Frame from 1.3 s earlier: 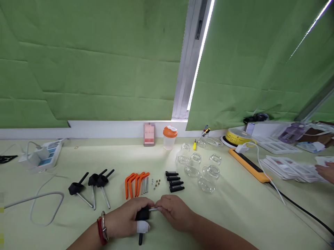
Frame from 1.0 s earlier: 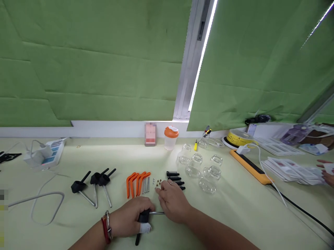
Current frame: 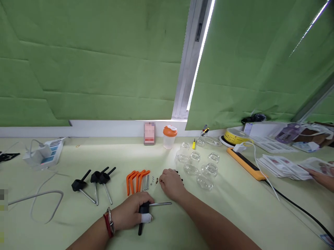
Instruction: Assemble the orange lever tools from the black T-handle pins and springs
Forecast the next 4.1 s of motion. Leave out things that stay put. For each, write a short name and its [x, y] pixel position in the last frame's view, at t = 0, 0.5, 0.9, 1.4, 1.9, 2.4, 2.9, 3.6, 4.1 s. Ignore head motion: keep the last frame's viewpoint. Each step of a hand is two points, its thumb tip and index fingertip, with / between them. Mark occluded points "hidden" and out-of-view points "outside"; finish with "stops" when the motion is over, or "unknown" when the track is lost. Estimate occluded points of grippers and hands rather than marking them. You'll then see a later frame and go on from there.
black T-handle with metal pin: [145, 208] [144, 208] [144, 207] [144, 201] stops
small brass nut: hidden hidden [160, 179] [172, 192] stops
left hand: [150, 219]/[155, 208] [151, 219]/[154, 209] [151, 217]/[151, 209] [152, 208]/[151, 204] stops
right hand: [161, 180]/[159, 183] [158, 181]/[156, 185] [162, 182]/[160, 184] [173, 193]/[174, 191] [171, 190]/[172, 191] [170, 191]/[171, 192] [170, 190]/[171, 191] [169, 190]/[171, 193] [169, 190]/[172, 195]

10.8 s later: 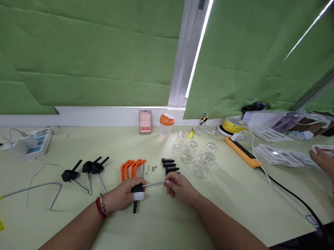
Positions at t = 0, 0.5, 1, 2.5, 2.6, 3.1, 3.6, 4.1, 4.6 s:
black T-handle with metal pin: [137, 188] [137, 189] [137, 189] [137, 188] [137, 188] [137, 188] [136, 191] [101, 166] [105, 171]
small brass nut: [164, 182] [165, 183] [165, 182] [164, 182] [164, 182] [164, 182] [164, 185] [118, 148] [123, 156]
left hand: [146, 194]/[146, 192] [146, 195]/[147, 192] [146, 195]/[147, 191] [146, 195]/[147, 193] [146, 195]/[146, 193] [146, 195]/[147, 193] [145, 197]/[146, 193] [107, 164]/[104, 163] [111, 170]/[108, 168]

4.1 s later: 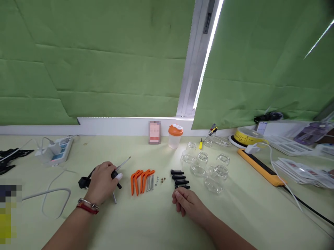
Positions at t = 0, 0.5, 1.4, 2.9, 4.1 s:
black T-handle with metal pin: hidden hidden [106, 175] [148, 209] [144, 200]
small brass nut: [130, 157] [134, 165] stops
left hand: [119, 172]/[117, 171] [123, 178]/[119, 177] [94, 182]/[109, 170] [152, 201]/[148, 216] [151, 206]/[147, 206]
right hand: [176, 191]/[175, 202] [176, 192]/[175, 203] [175, 194]/[175, 204] [174, 200]/[173, 205] [169, 177]/[167, 181]

